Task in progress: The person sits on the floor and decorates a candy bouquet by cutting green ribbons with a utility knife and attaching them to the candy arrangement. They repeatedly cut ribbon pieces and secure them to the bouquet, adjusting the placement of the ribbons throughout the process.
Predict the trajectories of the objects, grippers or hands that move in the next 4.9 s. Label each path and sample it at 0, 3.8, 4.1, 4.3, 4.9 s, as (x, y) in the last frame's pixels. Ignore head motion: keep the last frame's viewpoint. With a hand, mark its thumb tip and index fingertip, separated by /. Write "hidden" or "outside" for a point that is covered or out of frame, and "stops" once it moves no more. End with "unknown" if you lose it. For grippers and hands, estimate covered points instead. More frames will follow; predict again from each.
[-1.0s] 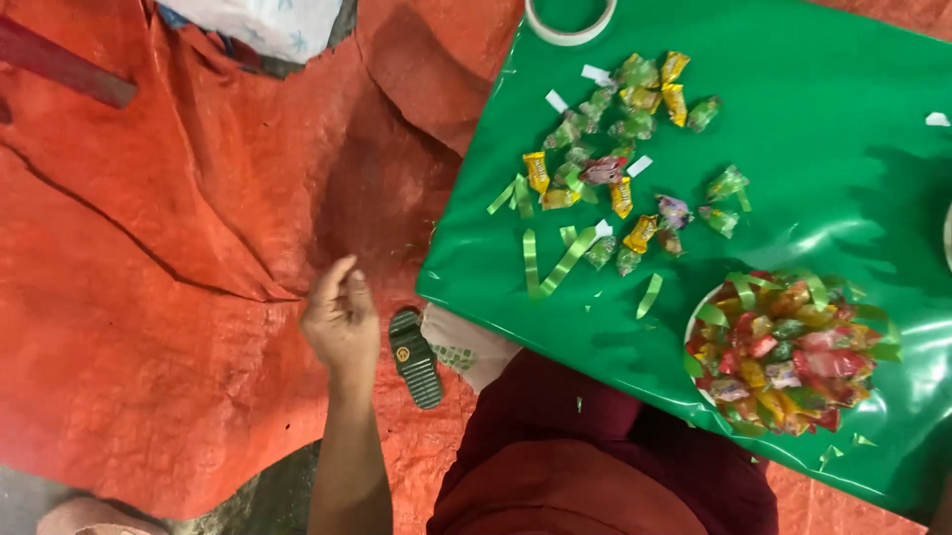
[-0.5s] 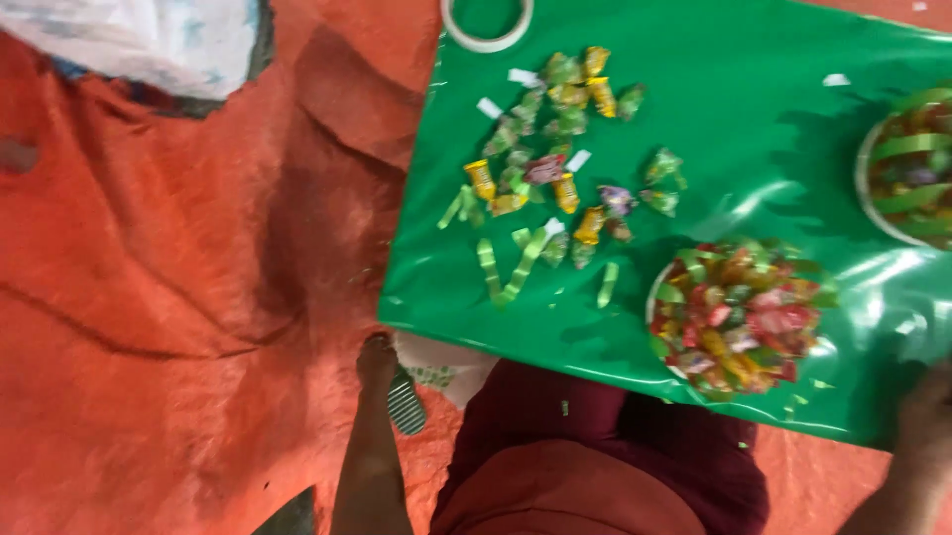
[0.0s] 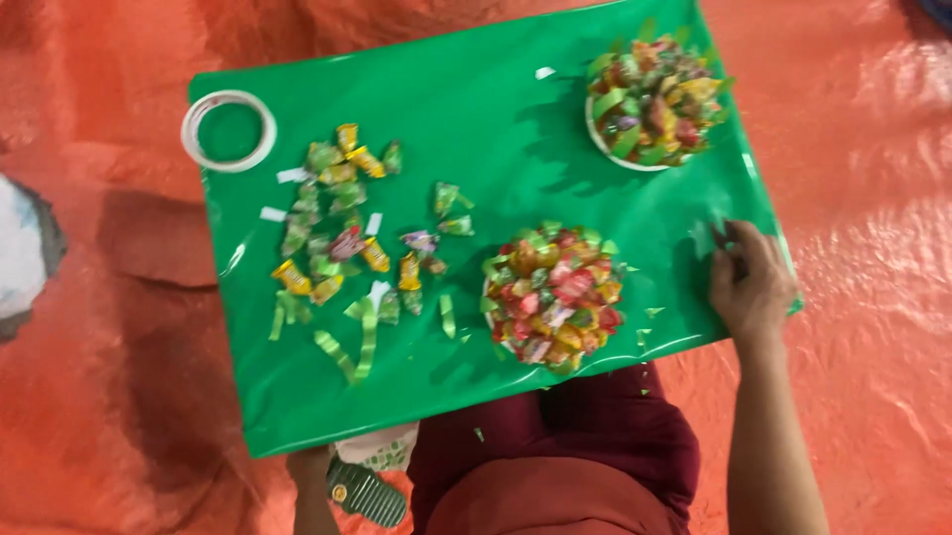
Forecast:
long green ribbon: hidden outside outside outside (489, 502)
left hand: (371, 379)/(371, 384) outside/(224, 524) (498, 525)/(493, 526) (518, 521)/(509, 525) (440, 489)/(439, 489)

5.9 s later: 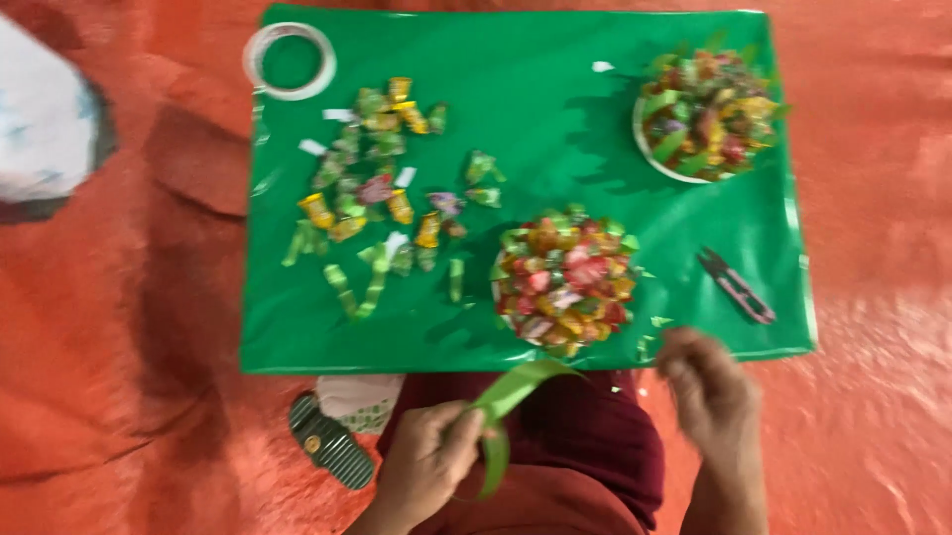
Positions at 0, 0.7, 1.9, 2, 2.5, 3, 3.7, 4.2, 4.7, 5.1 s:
pink-handled thread snips: (738, 287) hidden (452, 407) (462, 416) (444, 408) (439, 401) (432, 390) (432, 384) stops
long green ribbon: (500, 404) (416, 352) (387, 387) (387, 386) (392, 374) (407, 376) (420, 381) (421, 374) stops
left hand: (477, 410)/(489, 443) (402, 360)/(428, 383) (377, 376)/(411, 388) (379, 376)/(411, 387) (384, 379)/(406, 396) (392, 386)/(407, 410) (412, 385)/(409, 412) (413, 376)/(408, 402) stops
right hand: (676, 359)/(670, 335) (812, 293)/(790, 279) (441, 431)/(445, 418) (456, 425)/(453, 421) (447, 418)/(434, 396) (434, 408)/(423, 408) (433, 397)/(442, 414) (435, 389)/(446, 406) (436, 385)/(449, 400) (437, 385)/(442, 399)

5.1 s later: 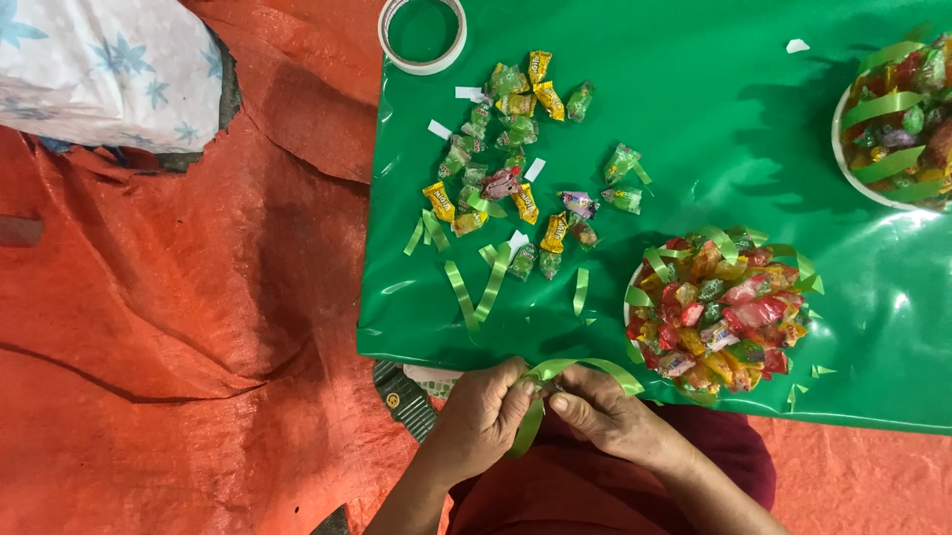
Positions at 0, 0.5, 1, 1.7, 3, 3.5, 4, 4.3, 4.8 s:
pink-handled thread snips: (547, 389) (547, 388) (544, 384) (546, 389) (547, 396) (552, 435) (591, 446) (588, 433) (608, 466)
long green ribbon: (537, 382) (539, 379) (542, 384) (527, 377) (526, 414) (293, 340) (391, 373) (377, 359) hidden
left hand: (532, 382)/(518, 403) (534, 383)/(518, 401) (541, 384)/(526, 407) (533, 372)/(530, 397) (528, 394)/(559, 362) (216, 289)/(225, 250) (348, 366)/(354, 369) (345, 359)/(329, 372) (461, 307)/(480, 299)
right hand: (554, 400)/(554, 412) (555, 397)/(531, 391) (553, 393)/(538, 398) (560, 377)/(548, 388) (558, 391)/(544, 408) (580, 454)/(554, 456) (610, 466)/(592, 457) (600, 453)/(582, 454) (614, 494)/(578, 457)

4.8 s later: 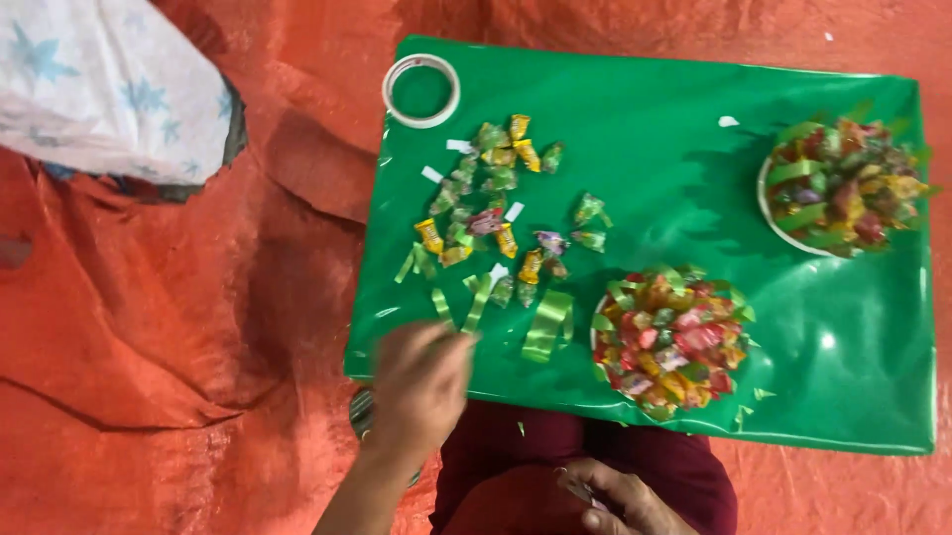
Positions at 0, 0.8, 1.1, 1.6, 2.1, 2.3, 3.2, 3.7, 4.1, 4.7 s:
pink-handled thread snips: (582, 492) (808, 370) (808, 370) (808, 370) (808, 370) (808, 370) (808, 370) (808, 370) (794, 361) outside
short green ribbon strip: (546, 325) (581, 451) outside outside (600, 514) (603, 510) outside outside outside (730, 522)
left hand: (450, 340)/(468, 332) (547, 407)/(541, 408) (597, 483)/(598, 483) (604, 491)/(599, 489) (596, 452)/(599, 461) (601, 451)/(601, 461) (529, 342)/(529, 332) outside/(674, 515) (697, 520)/(690, 515) (761, 502)/(758, 501)
right hand: (586, 518)/(554, 487) (808, 456)/(795, 442) (617, 493)/(610, 474) (620, 484)/(622, 492) (636, 470)/(615, 457) (627, 473)/(609, 448) unknown

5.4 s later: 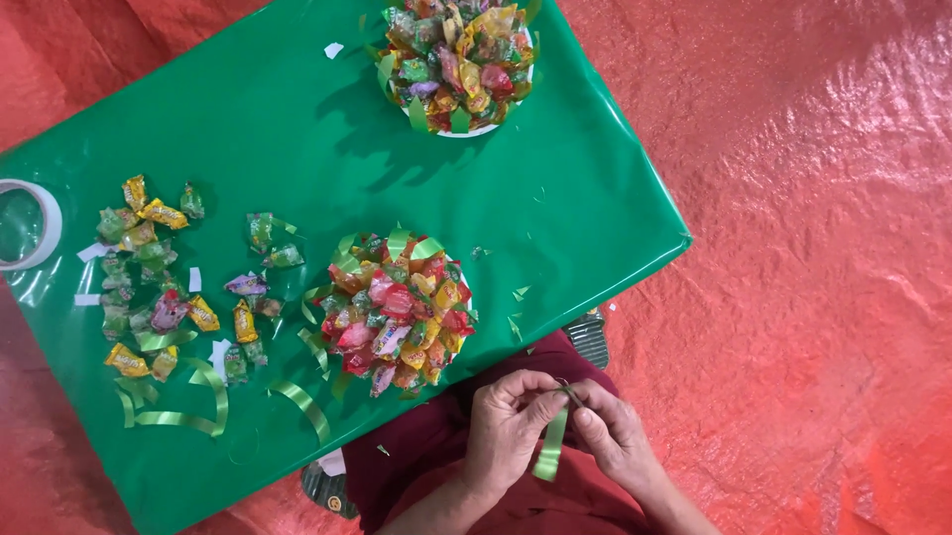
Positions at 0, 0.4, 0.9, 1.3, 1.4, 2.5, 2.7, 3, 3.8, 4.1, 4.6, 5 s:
pink-handled thread snips: (574, 397) (572, 397) (587, 398) (592, 400) (593, 403) (572, 405) (570, 403) (603, 394) (589, 401) (575, 408) (575, 406) (600, 397)
short green ribbon strip: (553, 440) (543, 439) (537, 450) (554, 447) (556, 448) (561, 399) (561, 401) (560, 423) (540, 433) (541, 442) stops
left hand: (567, 394)/(561, 391) (562, 395)/(555, 391) (562, 411)/(549, 396) (556, 401)/(567, 405) (555, 402)/(569, 410) (557, 399)/(556, 394) (556, 397)/(557, 393) (562, 408)/(555, 380) (555, 395)/(556, 388) stops
right hand: (580, 413)/(560, 413) (583, 405)/(565, 398) (567, 413)/(558, 411) (566, 410)/(560, 416) (566, 408)/(559, 409) (576, 418)/(554, 408) (583, 414)/(566, 416) (587, 411)/(571, 376) (592, 412)/(571, 403) (576, 422)/(558, 414) (576, 420)/(556, 418) (586, 413)/(573, 393)

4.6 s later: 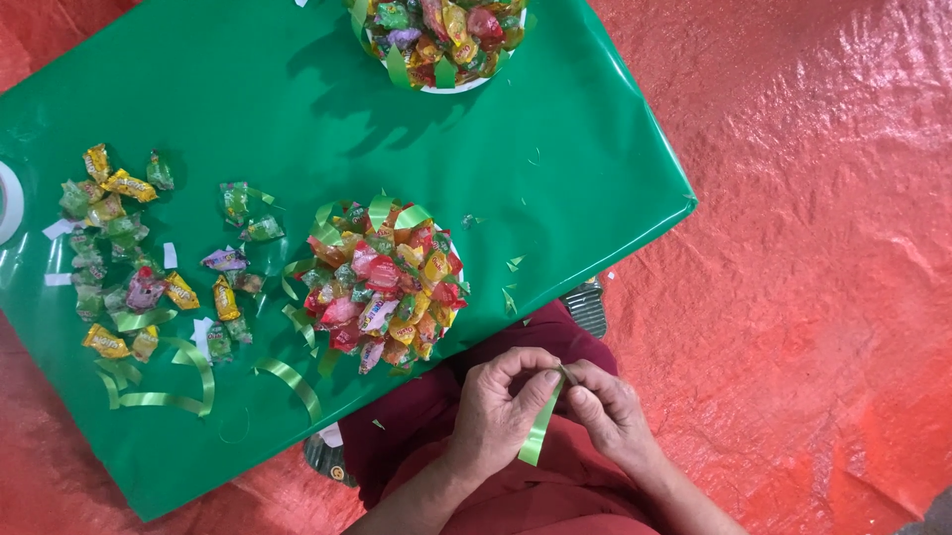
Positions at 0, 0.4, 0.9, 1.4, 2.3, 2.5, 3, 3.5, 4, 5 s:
pink-handled thread snips: (571, 379) (598, 370) (597, 371) (584, 376) (572, 381) (572, 383) (576, 386) (569, 361) (569, 358) (587, 438)
short green ribbon strip: (540, 424) (539, 425) (565, 402) (561, 373) (565, 376) (565, 376) (555, 390) (140, 392) (156, 391) (190, 389)
narrow green ribbon strip: (293, 382) (293, 382) (293, 382) (293, 382) (293, 382) (293, 382) (293, 382) (293, 382) (293, 382) (529, 471)
left hand: (555, 373)/(557, 367) (562, 380)/(556, 365) (566, 383)/(576, 386) (561, 377)/(555, 376) (562, 377)/(557, 376) (561, 378)/(557, 376) (553, 392)/(551, 390) (205, 390)/(200, 388) (275, 369)/(257, 365) (533, 464)/(526, 422)
right hand: (573, 393)/(553, 391) (583, 386)/(570, 366) (572, 378)/(566, 380) (588, 393)/(569, 381) (576, 401)/(555, 392) (574, 402)/(554, 393) (593, 385)/(573, 380) (577, 377)/(554, 365) (574, 377)/(554, 364) (563, 437)/(574, 453)

